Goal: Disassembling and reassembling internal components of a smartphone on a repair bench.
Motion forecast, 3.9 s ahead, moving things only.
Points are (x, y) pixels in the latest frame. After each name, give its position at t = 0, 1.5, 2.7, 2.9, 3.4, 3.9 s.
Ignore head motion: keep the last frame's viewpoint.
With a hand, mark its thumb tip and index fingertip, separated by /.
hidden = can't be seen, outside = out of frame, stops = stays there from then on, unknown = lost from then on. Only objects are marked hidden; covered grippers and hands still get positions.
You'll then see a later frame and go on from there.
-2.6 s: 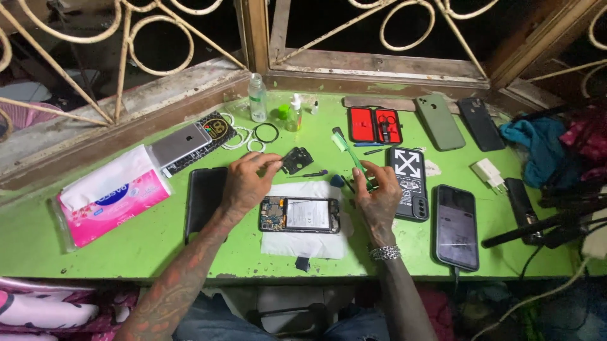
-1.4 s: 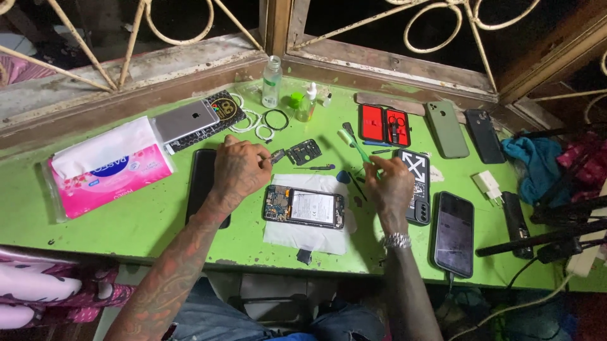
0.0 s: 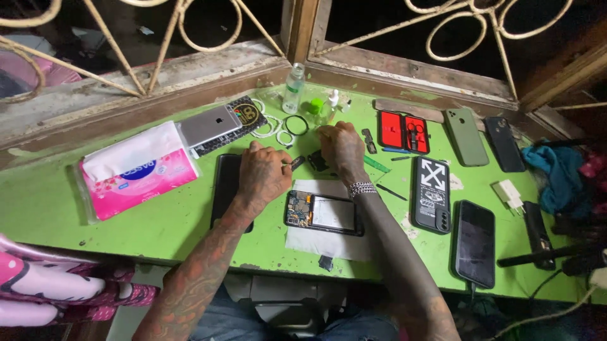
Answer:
green toothbrush: (366, 158) (345, 144) (351, 149) stops
left hand: (283, 167)/(288, 165) (289, 169)/(290, 164) (288, 166)/(289, 164) (288, 167)/(289, 165) (304, 163)/(306, 160) (329, 201)/(329, 196)
right hand: (323, 135)/(318, 132) (371, 153)/(372, 151) (377, 171)/(377, 169) (379, 176)/(379, 174) (392, 218)/(395, 215) (375, 225)/(378, 219)

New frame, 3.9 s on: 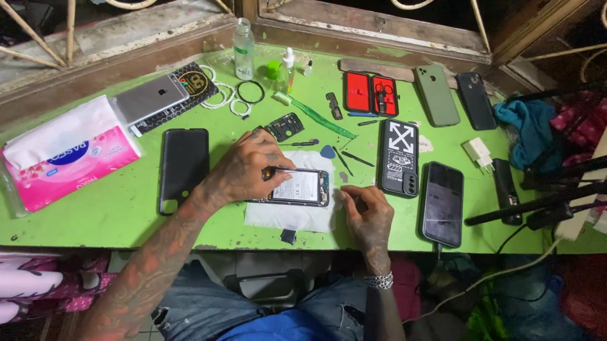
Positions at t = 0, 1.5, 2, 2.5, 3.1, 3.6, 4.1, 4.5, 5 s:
thin black pry tool: (358, 159) (358, 159) (358, 159) (361, 159) (353, 157) (369, 149) (361, 171) (356, 179) (356, 177)
left hand: (287, 173)/(288, 168) (299, 184)/(304, 174) (293, 173)/(296, 170) (289, 171)/(292, 166) (288, 171)/(293, 167) (291, 174)/(298, 169) (314, 186)/(318, 179) (316, 223)/(329, 183) (319, 224)/(330, 186)
right hand: (341, 194)/(344, 188) (338, 187)/(332, 179) (350, 172)/(350, 165) (373, 157)/(366, 154) (362, 159)/(362, 162) (372, 153)/(373, 150) (358, 168)/(355, 163) (350, 176)/(357, 165) (353, 173)/(354, 168)

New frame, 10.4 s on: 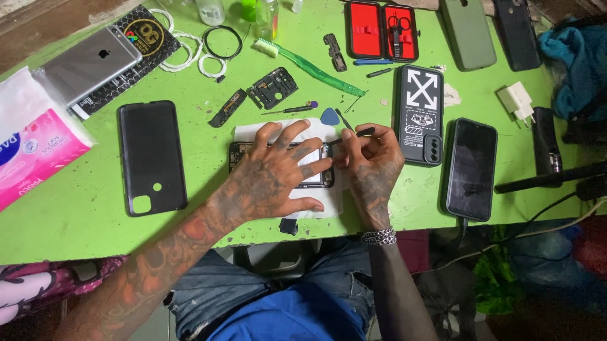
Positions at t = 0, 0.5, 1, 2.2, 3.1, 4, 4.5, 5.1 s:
thin black pry tool: (352, 136) (353, 137) (352, 138) (351, 138) (347, 141) (394, 156) (383, 169) (374, 171)
left hand: (325, 212)/(325, 162) (325, 211)/(327, 162) (325, 211)/(326, 163) (324, 209)/(325, 163) (324, 207)/(322, 165) (322, 181)/(329, 163) (319, 171)/(335, 140) (241, 152)/(241, 151)
right hand: (345, 129)/(356, 128) (347, 129)/(357, 127) (343, 131)/(353, 130) (342, 133)/(351, 131) (332, 134)/(343, 133) (396, 152)/(400, 149) (381, 164)/(389, 162) (371, 167)/(387, 157)

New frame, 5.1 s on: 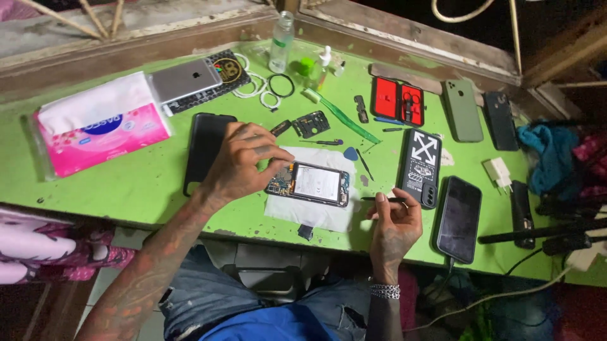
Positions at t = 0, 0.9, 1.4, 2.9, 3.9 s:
thin black pry tool: (383, 199) (373, 190) (371, 189) hidden hidden
left hand: (287, 161)/(287, 161) (286, 162)/(287, 160) (285, 164)/(286, 161) (311, 135)/(308, 136) (315, 132)/(313, 132)
right hand: (381, 195)/(395, 190) (361, 194)/(368, 185) (362, 191)/(366, 185) (360, 182)/(362, 179) (340, 171)/(340, 164)

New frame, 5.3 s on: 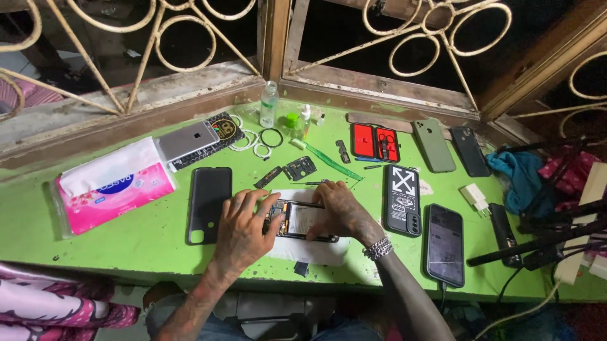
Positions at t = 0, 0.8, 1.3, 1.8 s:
opened smartphone with exposed battery: (302, 221) (308, 215) (306, 194) (293, 194)
left hand: (281, 216)/(278, 196) (266, 197)/(263, 184) (312, 198)/(309, 196) (294, 200)/(294, 192)
right hand: (310, 240)/(315, 206) (313, 212)/(313, 211) (313, 199)/(313, 196) (349, 191)/(349, 186)

